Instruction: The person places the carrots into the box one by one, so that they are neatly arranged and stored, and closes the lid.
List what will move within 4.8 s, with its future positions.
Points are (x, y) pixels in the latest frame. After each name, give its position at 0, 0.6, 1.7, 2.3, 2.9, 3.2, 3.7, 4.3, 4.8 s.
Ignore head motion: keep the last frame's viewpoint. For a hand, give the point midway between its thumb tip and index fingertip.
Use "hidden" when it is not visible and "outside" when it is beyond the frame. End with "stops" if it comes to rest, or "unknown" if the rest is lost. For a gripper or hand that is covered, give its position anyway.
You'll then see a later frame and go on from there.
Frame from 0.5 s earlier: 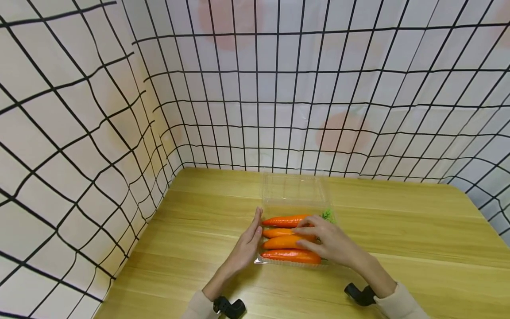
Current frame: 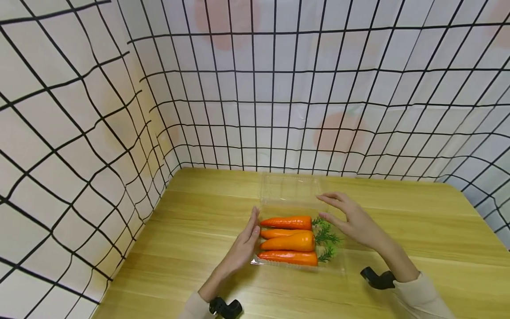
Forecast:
left hand: (261, 215) (249, 192) (258, 183) (258, 176) (257, 170) (257, 166) (253, 168) (252, 183) (257, 196)
right hand: (321, 205) (338, 186) (333, 184) (339, 177) (343, 171) (345, 169) (350, 173) (355, 192) (355, 204)

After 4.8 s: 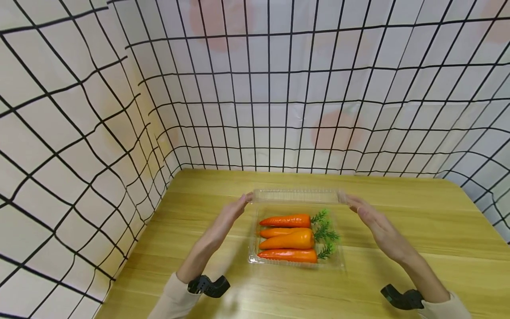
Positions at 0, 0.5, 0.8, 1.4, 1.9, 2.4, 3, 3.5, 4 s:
left hand: (255, 195) (258, 205) (259, 211) (261, 217) (262, 222) (261, 226) (260, 228) (260, 231) (260, 233)
right hand: (352, 201) (348, 210) (344, 215) (340, 221) (339, 228) (338, 234) (338, 236) (339, 239) (341, 242)

